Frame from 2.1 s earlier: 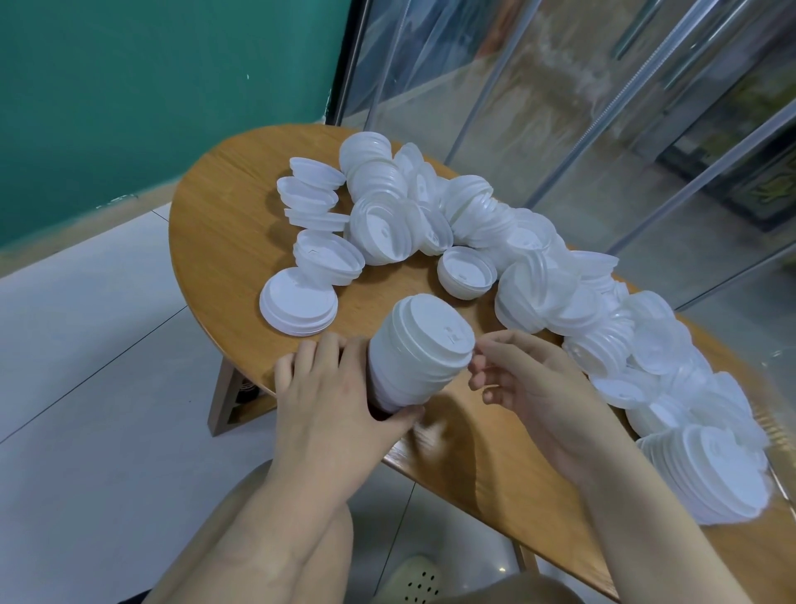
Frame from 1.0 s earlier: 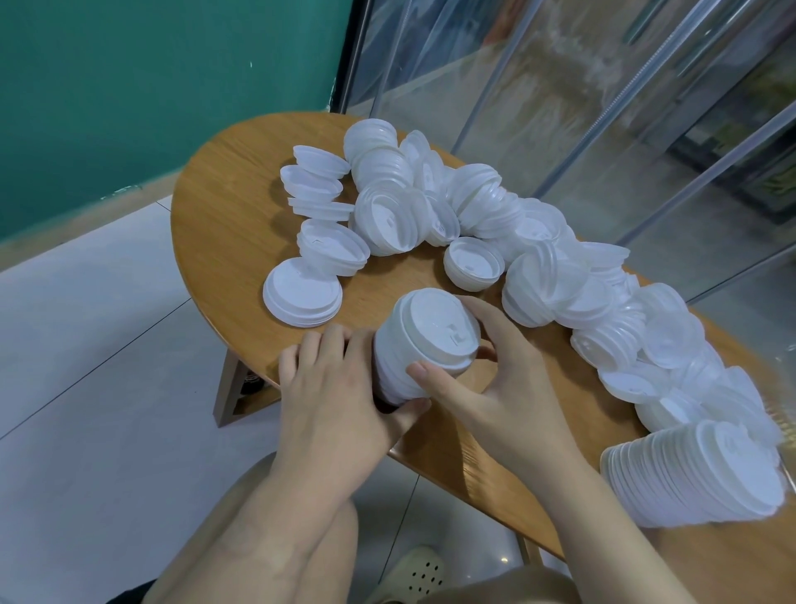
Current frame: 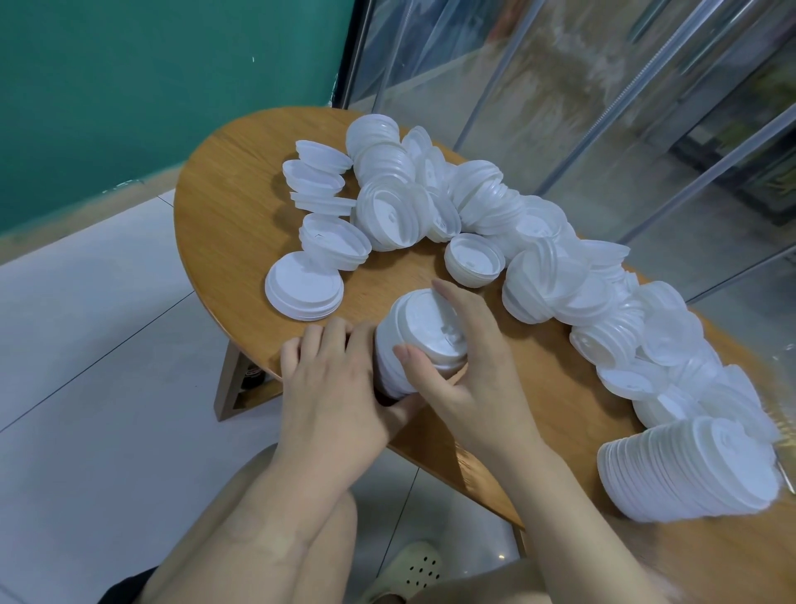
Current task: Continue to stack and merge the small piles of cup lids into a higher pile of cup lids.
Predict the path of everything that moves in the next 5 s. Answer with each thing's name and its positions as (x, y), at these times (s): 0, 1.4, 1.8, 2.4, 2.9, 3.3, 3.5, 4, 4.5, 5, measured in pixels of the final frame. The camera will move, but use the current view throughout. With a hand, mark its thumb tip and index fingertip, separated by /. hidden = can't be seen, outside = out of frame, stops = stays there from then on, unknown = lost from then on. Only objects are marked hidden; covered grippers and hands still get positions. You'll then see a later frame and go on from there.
white cup lid: (475, 255) (480, 289) (515, 301) (482, 387) (508, 378) (479, 321) (452, 316) (435, 320) stops
right hand: (401, 349)/(428, 288) (469, 318)/(486, 323) (517, 323)/(531, 332) (501, 383)/(515, 364) (483, 397)/(514, 364) (458, 349)/(492, 290) (421, 349)/(462, 288) (408, 350)/(453, 283) (512, 315)/(496, 313) (471, 337)/(465, 338)

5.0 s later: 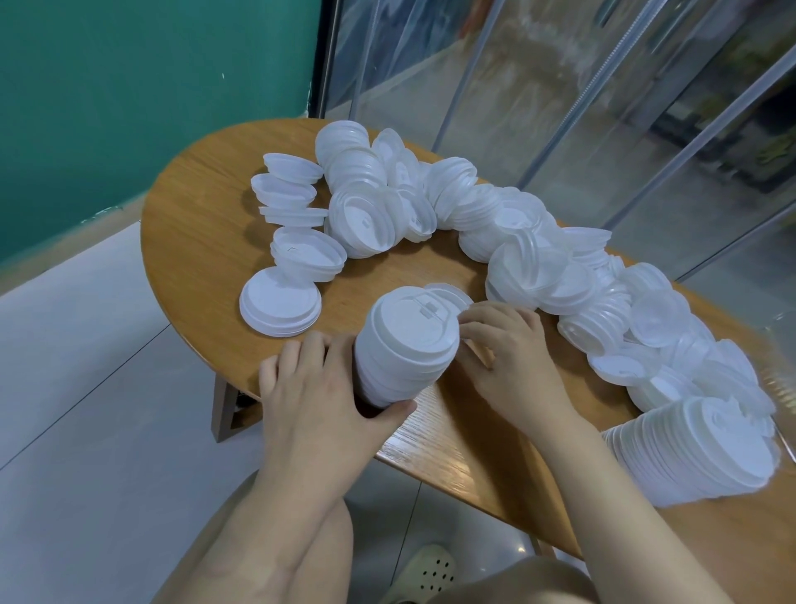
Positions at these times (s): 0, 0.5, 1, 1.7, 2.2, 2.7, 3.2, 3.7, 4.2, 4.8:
white cup lid: (451, 303) (475, 318) (489, 322) (475, 402) (468, 402) (502, 317) (420, 325) stops
right hand: (455, 338)/(450, 339) (482, 340)/(477, 332) (488, 332)/(488, 328) (511, 398)/(500, 397) (452, 428)/(489, 378) (480, 338)/(524, 284) (391, 354)/(431, 287) (385, 354)/(426, 289) (376, 346)/(418, 293) (488, 329)/(495, 315)

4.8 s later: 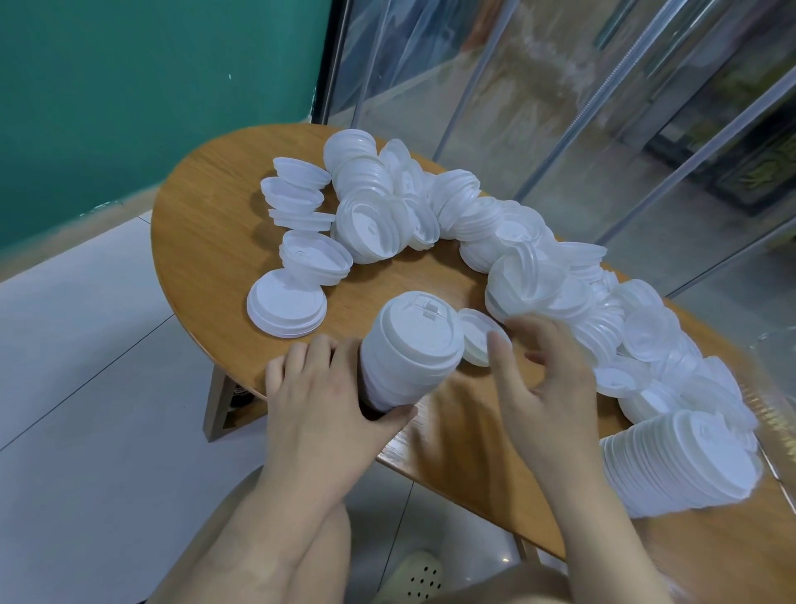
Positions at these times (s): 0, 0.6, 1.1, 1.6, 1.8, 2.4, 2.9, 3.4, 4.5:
white cup lid: (481, 335) (483, 335) (499, 343) (499, 364) (492, 370) (509, 369) (446, 317) (431, 329) (425, 325)
right hand: (491, 337)/(497, 324) (485, 371)/(484, 358) (494, 357)/(497, 353) (533, 358)/(518, 355) (530, 349)/(523, 349) (474, 383)/(523, 337) (414, 342)/(449, 272) (394, 356)/(431, 289) (484, 334)/(482, 324)

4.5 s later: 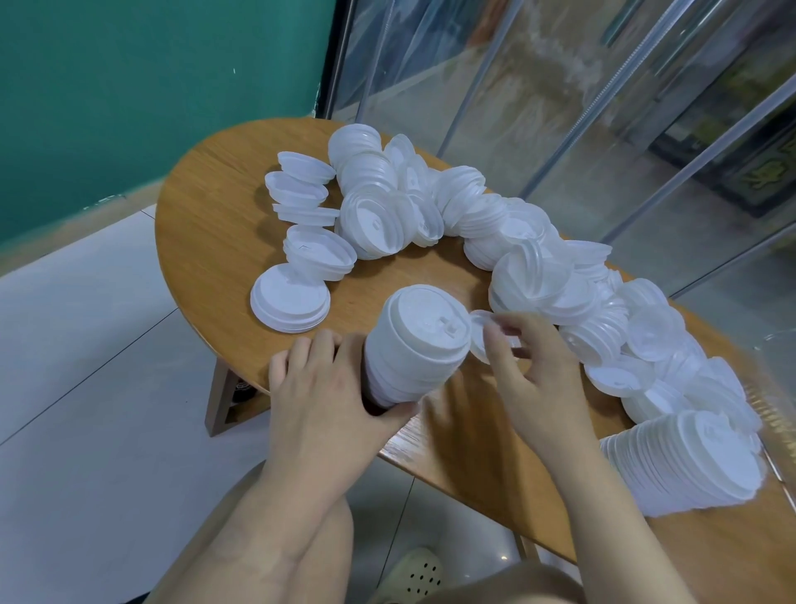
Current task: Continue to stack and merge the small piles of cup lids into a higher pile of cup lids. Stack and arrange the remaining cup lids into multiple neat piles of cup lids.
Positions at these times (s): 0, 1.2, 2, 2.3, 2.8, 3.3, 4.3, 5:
tall stack of white cup lids: (415, 345) (414, 345) (408, 348) (414, 344) (416, 346) (469, 374) (490, 391) (498, 391)
white cup lid: (490, 336) (485, 372) (484, 305) (441, 318) (441, 322) (527, 364) (537, 384) (537, 377)
left hand: (420, 401)/(370, 364) (419, 404)/(368, 362) (415, 407)/(369, 359) (418, 401)/(372, 360) (419, 406)/(370, 365) (470, 433)/(426, 371) (484, 442)/(444, 369) (495, 448)/(459, 381)
right hand: (488, 331)/(486, 321) (531, 372)/(515, 366) (457, 331)/(487, 273) (409, 347)/(441, 288) (408, 355)/(441, 292) (505, 377)/(531, 325) (492, 398)/(527, 344) (549, 478)/(586, 409)

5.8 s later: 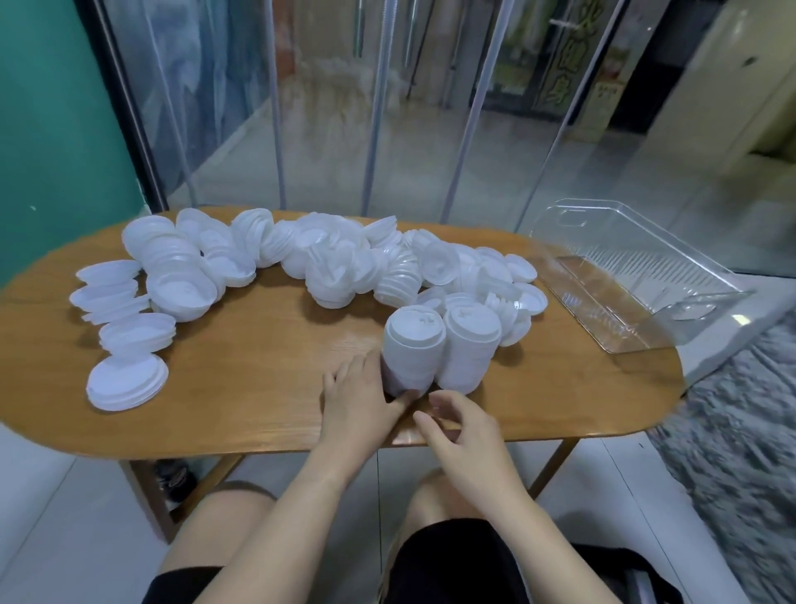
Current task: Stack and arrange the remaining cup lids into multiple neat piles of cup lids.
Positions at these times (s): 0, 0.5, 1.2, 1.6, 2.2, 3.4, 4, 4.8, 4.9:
short stack of white cup lids: (127, 381) (126, 379) (222, 386) (254, 372) (252, 372) (219, 375) stops
white cup lid: (137, 330) (137, 330) (137, 330) (137, 330) (157, 343) (187, 355) (264, 356) (244, 370) (238, 370)
left hand: (418, 388)/(389, 366) (224, 412)/(200, 388) (238, 400)/(186, 354) (260, 393)/(234, 338) (188, 348)/(131, 342) (201, 371)/(174, 324) (259, 405)/(232, 357) (249, 392)/(233, 363) (250, 392)/(230, 368)
right hand: (418, 417)/(422, 404) (302, 398)/(307, 380) (257, 360)/(258, 352) (254, 396)/(257, 348) (236, 397)/(245, 339) (186, 333)/(160, 341) (241, 380)/(248, 327) (211, 403)/(232, 339) (212, 387)/(234, 336)

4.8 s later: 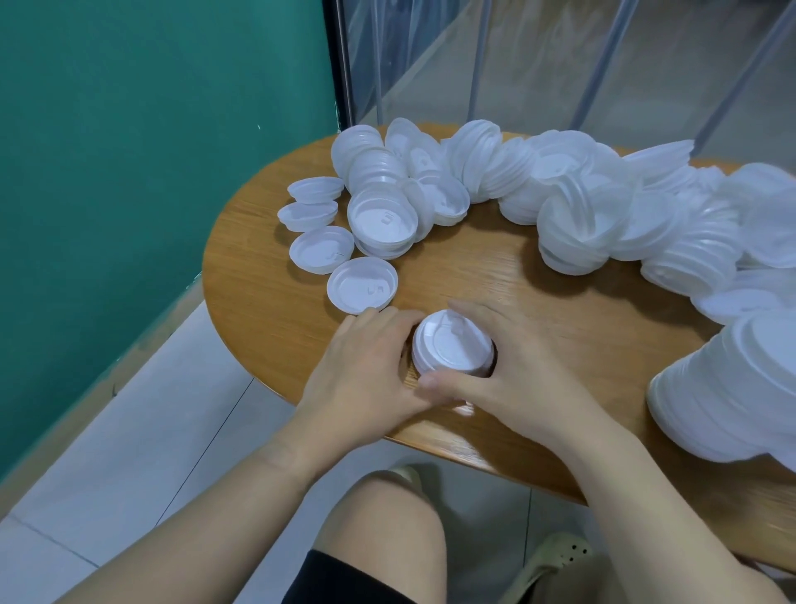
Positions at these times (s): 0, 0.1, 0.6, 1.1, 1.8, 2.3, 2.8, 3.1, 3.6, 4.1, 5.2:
short stack of white cup lids: (449, 349) (445, 350) (438, 351) (440, 359) (441, 366) (449, 364) (455, 361) (457, 362) (450, 359) (424, 337) (418, 335)
white cup lid: (362, 285) (362, 285) (357, 285) (473, 266) (460, 345) (460, 345) (454, 344) (451, 349) (446, 347) (427, 329) (427, 329)
white cup lid: (382, 218) (382, 218) (382, 218) (382, 218) (382, 218) (382, 218) (382, 218) (382, 218) (382, 218) (378, 217) (391, 253)
left hand: (463, 379)/(438, 328) (465, 381)/(436, 336) (469, 396)/(426, 338) (475, 393)/(432, 337) (474, 395)/(436, 336) (477, 398)/(437, 335) (475, 400)/(434, 339) (472, 403)/(433, 333) (471, 392)/(431, 332) (459, 360)/(410, 328) (454, 355)/(409, 326)
right hand: (419, 384)/(443, 297) (426, 367)/(447, 294) (380, 273)/(411, 278) (509, 263)/(516, 285) (464, 365)/(465, 340) (456, 356)/(475, 302) (441, 376)/(462, 309) (439, 383)/(457, 316) (435, 382)/(446, 310) (386, 251)/(388, 234) (387, 244)/(420, 243)

